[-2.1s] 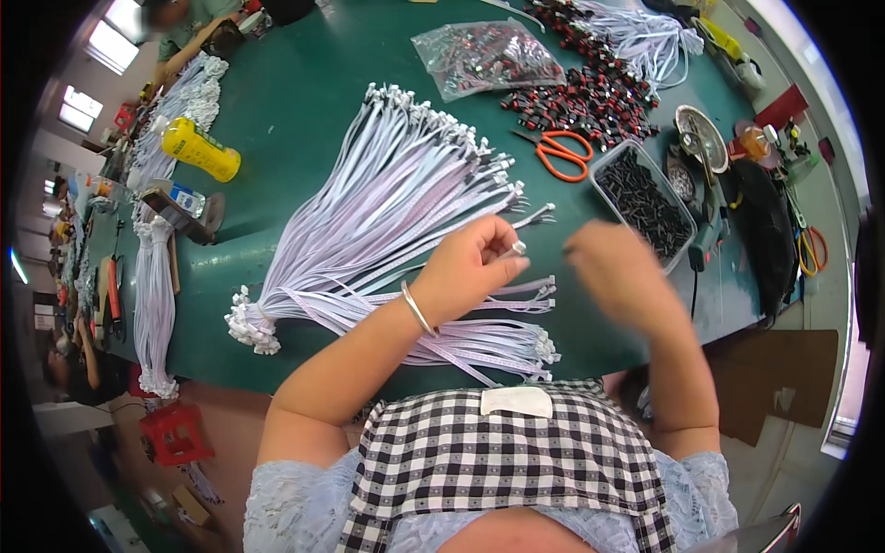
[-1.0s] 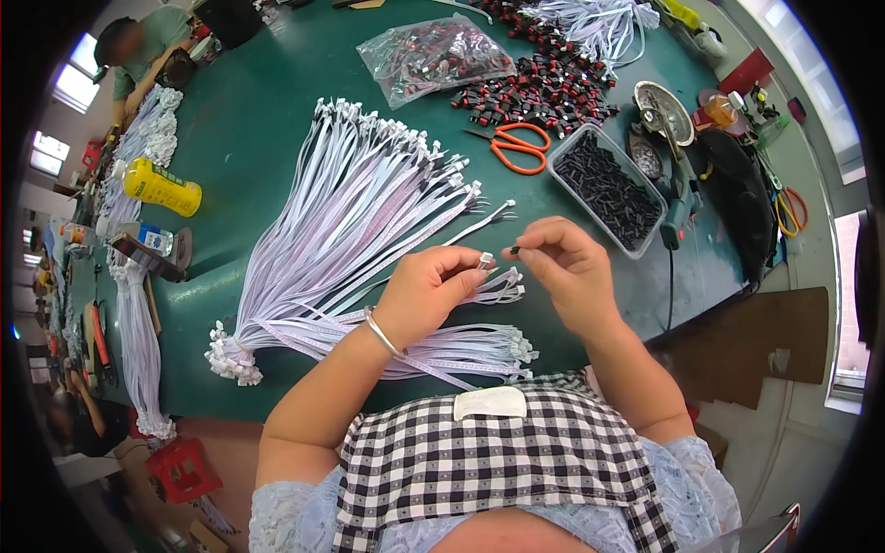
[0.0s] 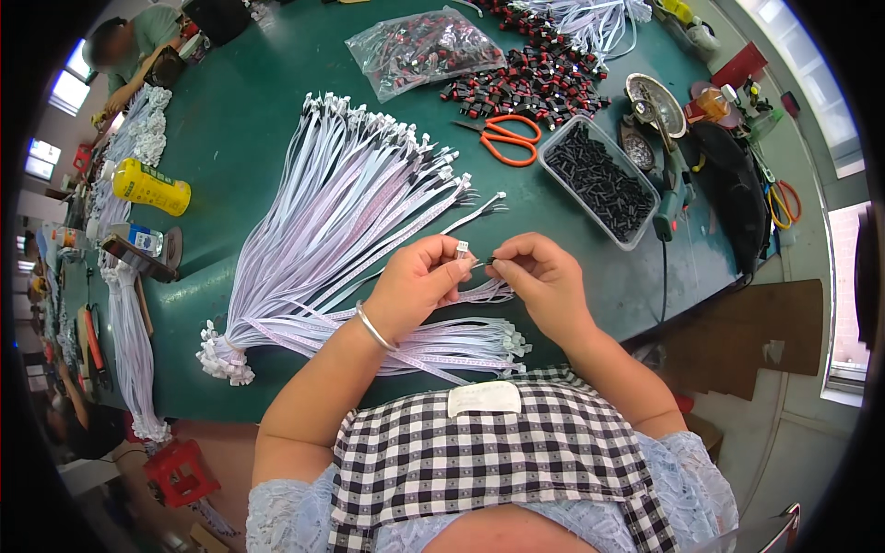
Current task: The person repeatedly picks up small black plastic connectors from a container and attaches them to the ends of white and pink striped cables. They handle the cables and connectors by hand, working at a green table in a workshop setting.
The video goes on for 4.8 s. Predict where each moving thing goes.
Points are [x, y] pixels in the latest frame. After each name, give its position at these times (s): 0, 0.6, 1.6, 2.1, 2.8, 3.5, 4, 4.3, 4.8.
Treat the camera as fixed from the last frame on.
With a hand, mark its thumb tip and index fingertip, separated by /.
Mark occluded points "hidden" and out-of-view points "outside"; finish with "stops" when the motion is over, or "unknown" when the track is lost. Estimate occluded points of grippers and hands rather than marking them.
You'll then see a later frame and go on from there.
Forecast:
white and pink ribbon cable: [462, 252] [463, 255] [472, 263] [466, 218] hidden hidden hidden hidden hidden
white and pink ribbon cable: hidden hidden hidden hidden [505, 246] [491, 254] [486, 258] [477, 260] [475, 263]
left hand: [468, 262]/[470, 260] [470, 266]/[472, 264] [457, 292]/[465, 256] [448, 242]/[445, 222] [494, 258]/[489, 251] [488, 267]/[491, 262] [488, 275]/[478, 268] [484, 277]/[469, 270] [485, 278]/[468, 272]
right hand: [500, 264]/[498, 258] [495, 267]/[492, 260] [488, 269]/[491, 230] [540, 197]/[537, 162] [608, 181]/[605, 179] [601, 191]/[600, 186] [599, 193]/[595, 185] [590, 204]/[587, 196] [550, 250]/[553, 241]

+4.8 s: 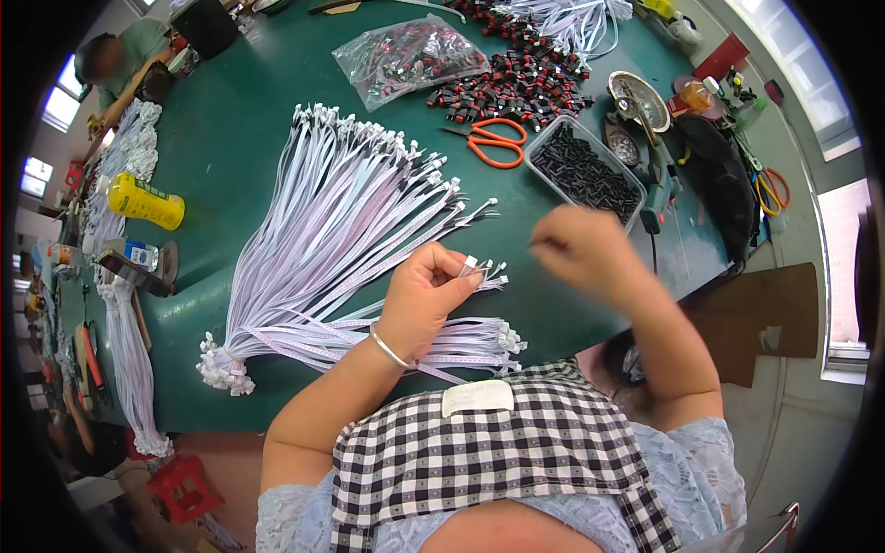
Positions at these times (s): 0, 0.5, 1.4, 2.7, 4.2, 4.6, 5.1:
right hand: [540, 250]/[543, 240] [507, 273]/[510, 263] [498, 277]/[502, 269] [507, 282]/[504, 271] [500, 280]/[499, 271] [500, 262]/[496, 251] [498, 264]/[493, 254]

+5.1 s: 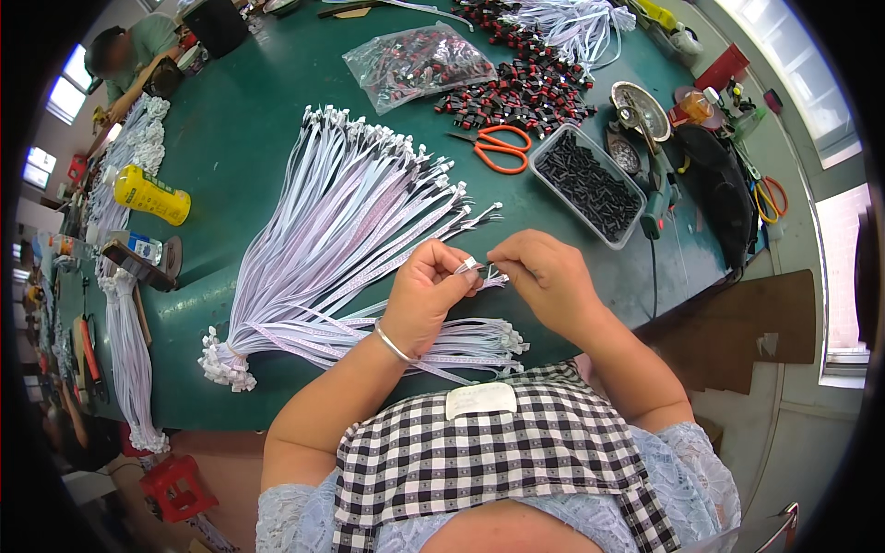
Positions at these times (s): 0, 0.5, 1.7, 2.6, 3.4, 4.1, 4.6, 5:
white and pink ribbon cable: [466, 265] [470, 265] [475, 213] hidden hidden hidden hidden hidden
white and pink ribbon cable: hidden hidden hidden [487, 257] [494, 275] stops
small black connector sleeve: hidden hidden hidden hidden [523, 269] [504, 265] [501, 254] [501, 254]
left hand: [471, 273]/[460, 270] [475, 275]/[464, 270] [460, 222]/[456, 211] [473, 260]/[476, 251] [481, 273]/[482, 269] [487, 277]/[482, 270] [486, 283]/[473, 277] [485, 285]/[473, 278]
right hand: [502, 266]/[497, 256] [489, 270]/[484, 263] [516, 216]/[518, 180] [594, 191]/[593, 185] [525, 258]/[528, 253] [512, 261]/[506, 253] stops

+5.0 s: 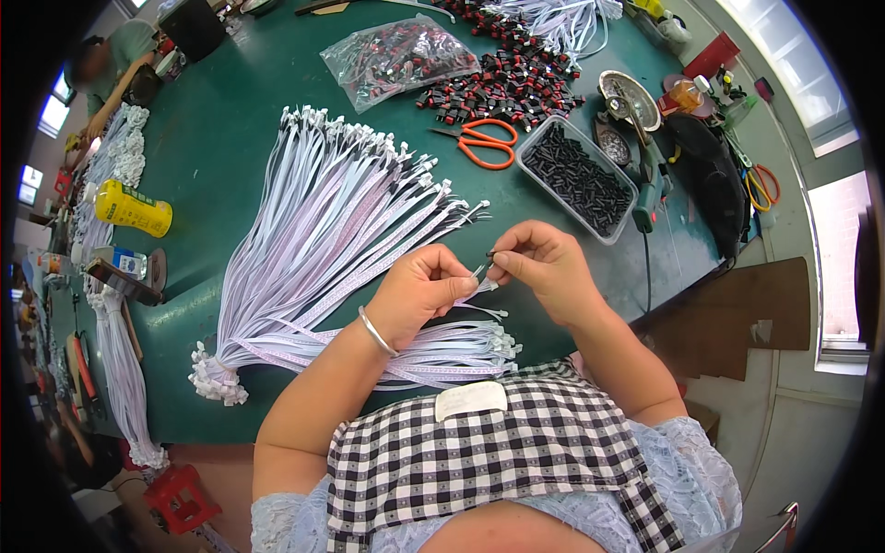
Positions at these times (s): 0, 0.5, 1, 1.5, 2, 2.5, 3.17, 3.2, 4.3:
white and pink ribbon cable: [483, 282] [477, 280] [479, 282] [468, 291] [461, 260] hidden hidden hidden hidden
small black connector sleeve: [489, 254] [486, 265] [486, 270] [484, 280] [467, 256] hidden hidden hidden hidden
left hand: [474, 286]/[461, 280] [474, 285]/[463, 281] [475, 287]/[464, 282] [464, 304]/[472, 284] [457, 273]/[449, 249] [452, 264]/[455, 252] [455, 254]/[453, 247] stops
right hand: [497, 258]/[496, 250] [494, 267]/[493, 263] [496, 270]/[493, 266] [496, 280]/[492, 273] [492, 252]/[496, 236] [496, 291]/[496, 286] [579, 197]/[577, 187] [577, 200]/[576, 191] [476, 252]/[481, 241]

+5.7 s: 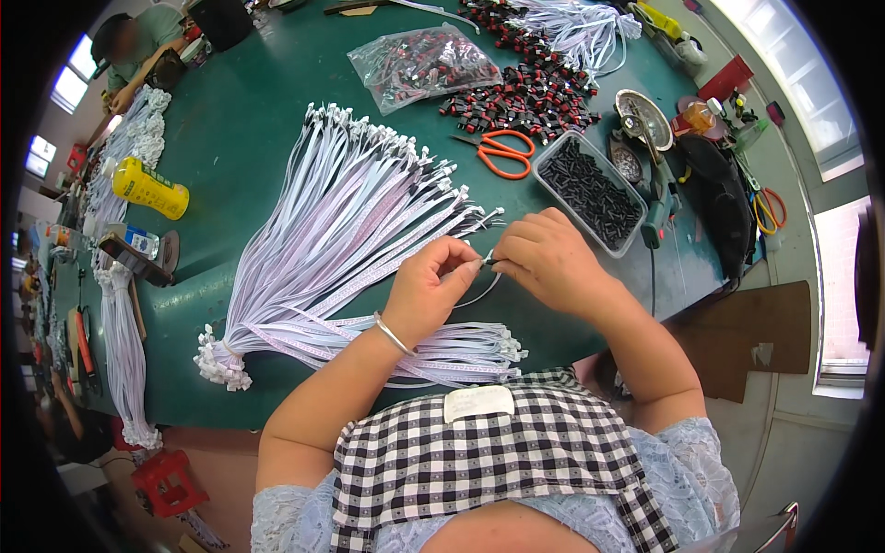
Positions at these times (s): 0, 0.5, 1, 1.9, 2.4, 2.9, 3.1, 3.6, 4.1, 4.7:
white and pink ribbon cable: [483, 294] [483, 294] [483, 294] [483, 294] [506, 278] [504, 277] [508, 277] [503, 285] stops
left hand: [475, 267]/[472, 262] [479, 270]/[475, 262] [467, 260]/[466, 249] [466, 262]/[469, 248] [489, 287]/[487, 277] [489, 291]/[487, 282] [488, 285]/[494, 276] [492, 290]/[492, 284] stops
right hand: [500, 269]/[505, 259] [508, 267]/[505, 261] [493, 256]/[491, 247] [583, 199]/[580, 191] [590, 206]/[592, 202] [590, 201]/[592, 194] [588, 199]/[589, 193] [584, 194]/[585, 184] [590, 189]/[587, 181] [544, 287]/[541, 276]

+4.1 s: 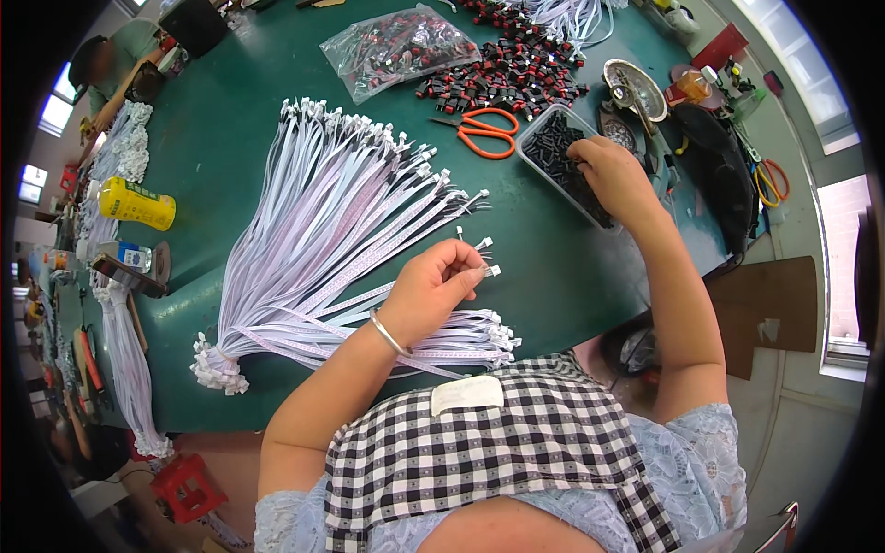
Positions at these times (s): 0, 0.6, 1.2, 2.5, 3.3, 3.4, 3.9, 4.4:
white and pink ribbon cable: [489, 271] [491, 275] [493, 279] [470, 286] [423, 221] [416, 214] hidden hidden
small black connector sleeve: hidden [527, 264] [499, 270] [475, 283] hidden hidden hidden hidden
left hand: [481, 275]/[479, 270] [481, 280]/[480, 275] [481, 283]/[481, 275] [467, 291]/[469, 263] [383, 242]/[390, 237] [375, 232]/[382, 227] [413, 324]/[425, 305] [466, 289]/[474, 275]
right hand: [581, 164]/[577, 156] [536, 270]/[531, 260] [506, 274]/[505, 266] [487, 287]/[484, 278] [599, 182]/[595, 174] [600, 185]/[595, 175] [593, 175]/[593, 164] [586, 171]/[590, 167]

